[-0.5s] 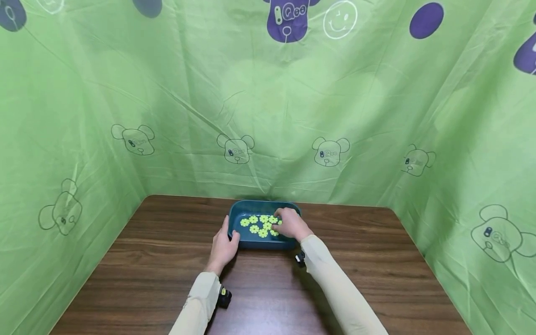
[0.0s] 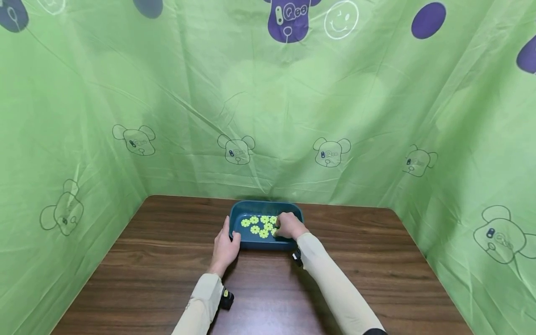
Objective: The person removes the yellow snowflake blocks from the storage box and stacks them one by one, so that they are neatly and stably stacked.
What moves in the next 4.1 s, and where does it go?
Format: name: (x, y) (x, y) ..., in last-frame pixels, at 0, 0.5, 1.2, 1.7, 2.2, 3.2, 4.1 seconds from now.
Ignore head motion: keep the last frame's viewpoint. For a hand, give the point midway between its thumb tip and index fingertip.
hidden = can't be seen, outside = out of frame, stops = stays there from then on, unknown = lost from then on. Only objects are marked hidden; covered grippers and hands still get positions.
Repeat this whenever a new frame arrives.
yellow snowflake block: (275, 232) (275, 232) (277, 231) (287, 215) (315, 213) (327, 233) (326, 234)
right hand: (275, 235) (275, 235) (277, 234) (284, 215) (313, 213) (328, 232) (325, 234)

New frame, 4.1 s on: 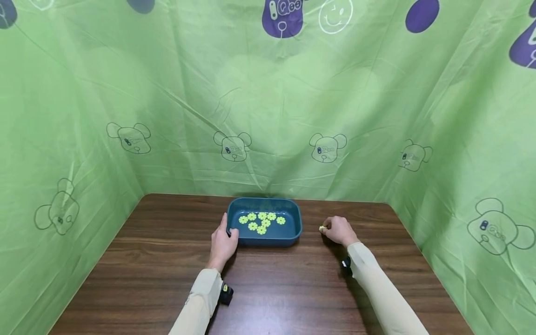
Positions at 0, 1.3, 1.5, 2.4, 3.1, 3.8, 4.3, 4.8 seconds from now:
yellow snowflake block: (261, 230) (261, 230) (261, 230) (260, 226) (263, 224) (302, 202) (318, 216) (323, 224)
right hand: (322, 230) (268, 210) (263, 220) (259, 230) (260, 224) (299, 201) (317, 213) (322, 222)

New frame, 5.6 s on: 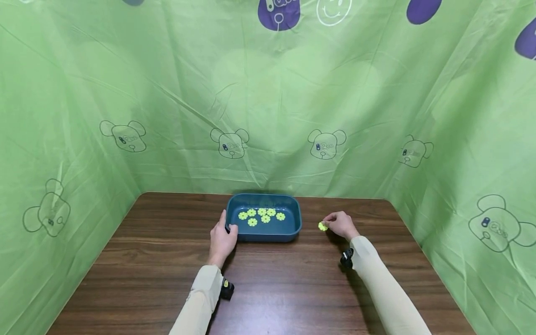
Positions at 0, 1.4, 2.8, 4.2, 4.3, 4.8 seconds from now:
right hand: (323, 225) (324, 226) (265, 211) (264, 221) stops

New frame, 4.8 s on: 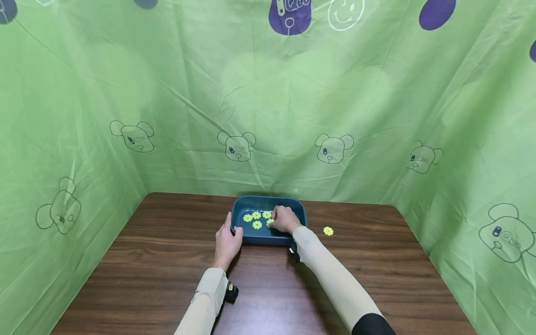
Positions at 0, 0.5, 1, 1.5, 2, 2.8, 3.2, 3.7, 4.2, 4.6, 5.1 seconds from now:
yellow snowflake block: (270, 223) (270, 224) (284, 206) (317, 204) (328, 221) (329, 228) stops
right hand: (269, 225) (269, 223) (282, 205) (317, 202) (328, 219) (331, 226) (330, 227) (331, 229) (331, 231) (331, 231) (329, 223)

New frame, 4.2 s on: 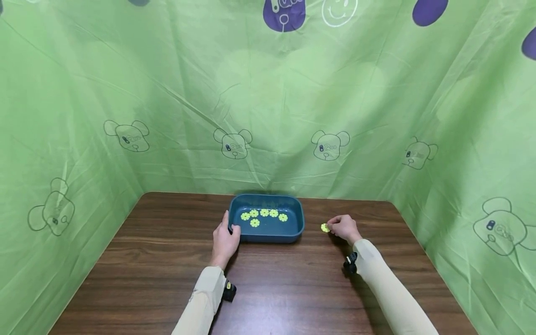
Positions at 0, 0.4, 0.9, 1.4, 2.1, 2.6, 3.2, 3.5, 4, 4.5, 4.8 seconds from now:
yellow snowflake block: (255, 223) (255, 223) (255, 223) (255, 223) (255, 223) (253, 223) (254, 223) (256, 223) (270, 207) (308, 197) (321, 207)
right hand: (328, 228) (328, 228) (326, 220) (292, 199) (254, 221) (254, 227) (254, 226) (256, 223) (269, 207) (309, 195) (322, 206)

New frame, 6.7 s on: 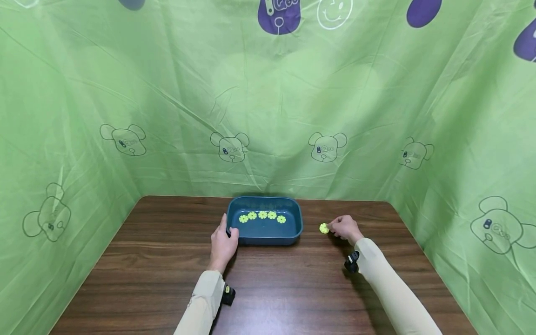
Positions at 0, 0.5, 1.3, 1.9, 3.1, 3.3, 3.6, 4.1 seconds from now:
right hand: (329, 229) (328, 230) (328, 230) (319, 209) (275, 221) (278, 222) stops

